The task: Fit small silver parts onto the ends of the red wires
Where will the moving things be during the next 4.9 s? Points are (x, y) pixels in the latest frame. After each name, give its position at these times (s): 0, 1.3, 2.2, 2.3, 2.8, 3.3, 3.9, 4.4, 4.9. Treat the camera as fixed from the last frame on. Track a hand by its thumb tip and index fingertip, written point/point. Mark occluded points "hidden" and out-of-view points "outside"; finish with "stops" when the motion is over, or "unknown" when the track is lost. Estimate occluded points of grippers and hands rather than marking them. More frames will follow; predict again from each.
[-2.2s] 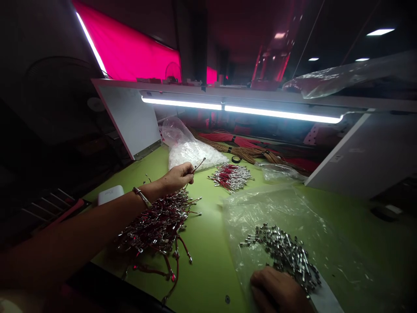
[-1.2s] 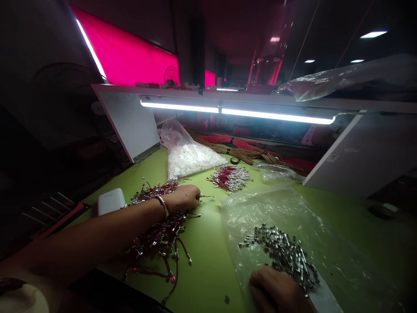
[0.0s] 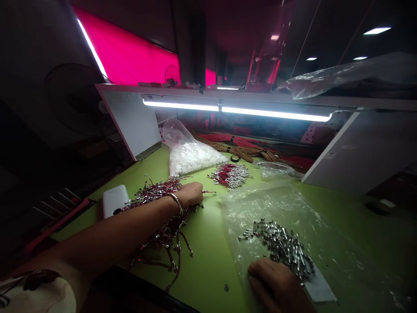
bunch of red wires with metal ends: (203, 192) outside outside (229, 311) (226, 300) (226, 300) (227, 310) (224, 296) (224, 294)
small silver sleeve: hidden hidden hidden hidden hidden (274, 255) (244, 307) (241, 292) (246, 299)
left hand: (207, 197)/(204, 192) outside (241, 307)/outside (243, 305)/(250, 308) (241, 303)/(250, 304) (241, 302)/outside outside (240, 306)/outside (237, 298)/outside
right hand: (255, 278)/(253, 283) outside/(244, 296) outside outside (292, 280)/(284, 284) (276, 262)/(273, 262) (245, 293)/(254, 302) (256, 296)/(256, 295) (283, 266)/(273, 258)

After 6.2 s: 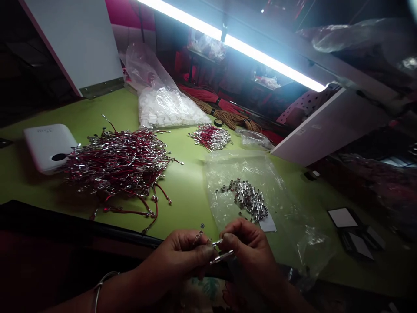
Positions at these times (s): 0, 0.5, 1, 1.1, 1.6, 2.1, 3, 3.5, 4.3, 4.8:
bunch of red wires with metal ends: (202, 245) (202, 251) (201, 234) (202, 234) (203, 246) (202, 244) (206, 246) (205, 260) (203, 242) (208, 250)
small silver sleeve: (224, 256) (225, 266) (218, 238) (219, 238) (225, 260) (216, 261) (222, 260) (222, 279) (222, 255) (227, 265)
small silver sleeve: (218, 243) (216, 251) (217, 233) (218, 233) (223, 253) (215, 253) (218, 257) (218, 274) (220, 246) (227, 255)
small silver sleeve: hidden hidden hidden (237, 206) (213, 238) (212, 244) (221, 247) (219, 266) (220, 243) (226, 251)
small silver sleeve: hidden hidden hidden hidden hidden hidden (218, 230) (211, 247) (220, 239) (224, 248)
left hand: (219, 248)/(209, 262) (221, 255)/(205, 280) (213, 231)/(203, 247) (214, 233)/(204, 250) (222, 247)/(203, 270) (217, 243)/(202, 259) (218, 242)/(208, 265) (219, 254)/(211, 278) (214, 240)/(206, 255) (217, 244)/(211, 263)
right hand: (223, 235)/(227, 239) (222, 247)/(223, 252) (247, 217)/(240, 219) (245, 216)/(236, 214) (214, 231)/(217, 235) (217, 241)/(216, 243) (221, 226)/(225, 228) (214, 241)/(219, 247) (244, 205)/(238, 208) (219, 223)/(223, 227)

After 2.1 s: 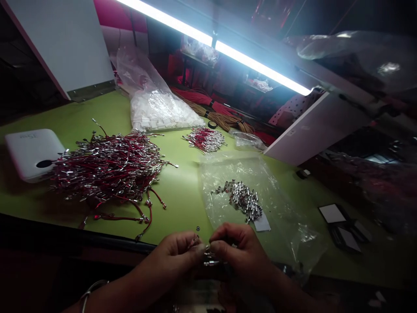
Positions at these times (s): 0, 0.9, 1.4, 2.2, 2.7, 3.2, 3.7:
bunch of red wires with metal ends: (197, 248) (201, 249) (200, 263) (199, 246) (203, 253) (201, 258) (197, 225)
small silver sleeve: (212, 263) (217, 263) (218, 282) (217, 258) (223, 267) (218, 275) (213, 230)
small silver sleeve: (211, 256) (214, 260) (214, 277) (215, 249) (223, 257) (217, 266) hidden
small silver sleeve: (208, 247) (217, 250) (215, 269) (216, 245) (222, 253) (217, 263) hidden
small silver sleeve: hidden (213, 233) (207, 250) (215, 242) (219, 250) (215, 259) hidden
small silver sleeve: hidden hidden hidden hidden (214, 235) (205, 245) (209, 217)
left hand: (212, 246)/(198, 263) (213, 245)/(204, 268) (215, 257)/(208, 281) (210, 242)/(202, 258) (213, 247)/(207, 266) (213, 251)/(203, 277) (204, 226)/(199, 240)
right hand: (213, 244)/(212, 246) (216, 228)/(220, 231) (210, 244)/(215, 250) (239, 206)/(233, 209) (214, 225)/(218, 230) (207, 238)/(212, 243) (221, 215)/(218, 214)

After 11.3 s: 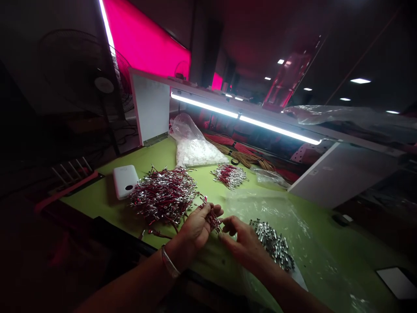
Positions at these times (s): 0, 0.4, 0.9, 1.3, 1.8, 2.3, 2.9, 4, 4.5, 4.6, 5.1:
bunch of red wires with metal ends: (212, 219) (212, 219) (216, 235) (217, 273) (224, 282) (223, 279) (220, 277) (218, 274) (219, 276) (217, 273) (219, 268)
left hand: (212, 204)/(212, 206) (209, 203)/(208, 205) (221, 221)/(222, 225) (234, 258)/(239, 279) (234, 295)/(237, 297) (232, 285)/(233, 285) (233, 284)/(234, 281) (232, 270)/(229, 276) (234, 274)/(235, 284) (232, 268)/(229, 278) (231, 259)/(234, 268)
right hand: (222, 234)/(221, 228) (228, 247)/(228, 252) (234, 240)/(230, 245) (230, 269)/(221, 270) (235, 265)/(238, 278) (237, 262)/(246, 277) (241, 269)/(249, 284) (246, 285)/(247, 292) (228, 275)/(230, 281) (230, 275)/(234, 285) (243, 300)/(231, 297)

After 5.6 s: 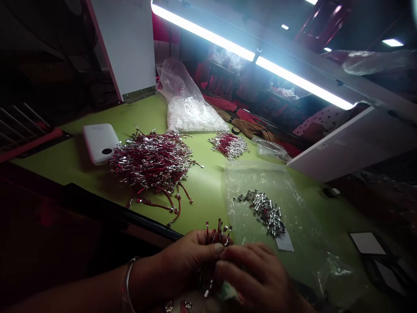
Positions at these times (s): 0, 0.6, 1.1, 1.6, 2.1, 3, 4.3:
bunch of red wires with metal ends: (214, 247) (212, 261) (216, 256) (216, 250) (215, 249) (216, 257) (221, 249)
left hand: (229, 248)/(233, 247) (228, 261)/(238, 270) (228, 265)/(233, 269) (230, 253)/(229, 257) (232, 251)/(230, 252) (229, 264)/(233, 274) (234, 246)/(233, 254)
right hand: (228, 278)/(216, 265) (232, 248)/(226, 236) (236, 244)/(232, 238) (232, 245)/(236, 254) (223, 249)/(232, 257) (229, 270)/(225, 232) (256, 274)/(249, 275)

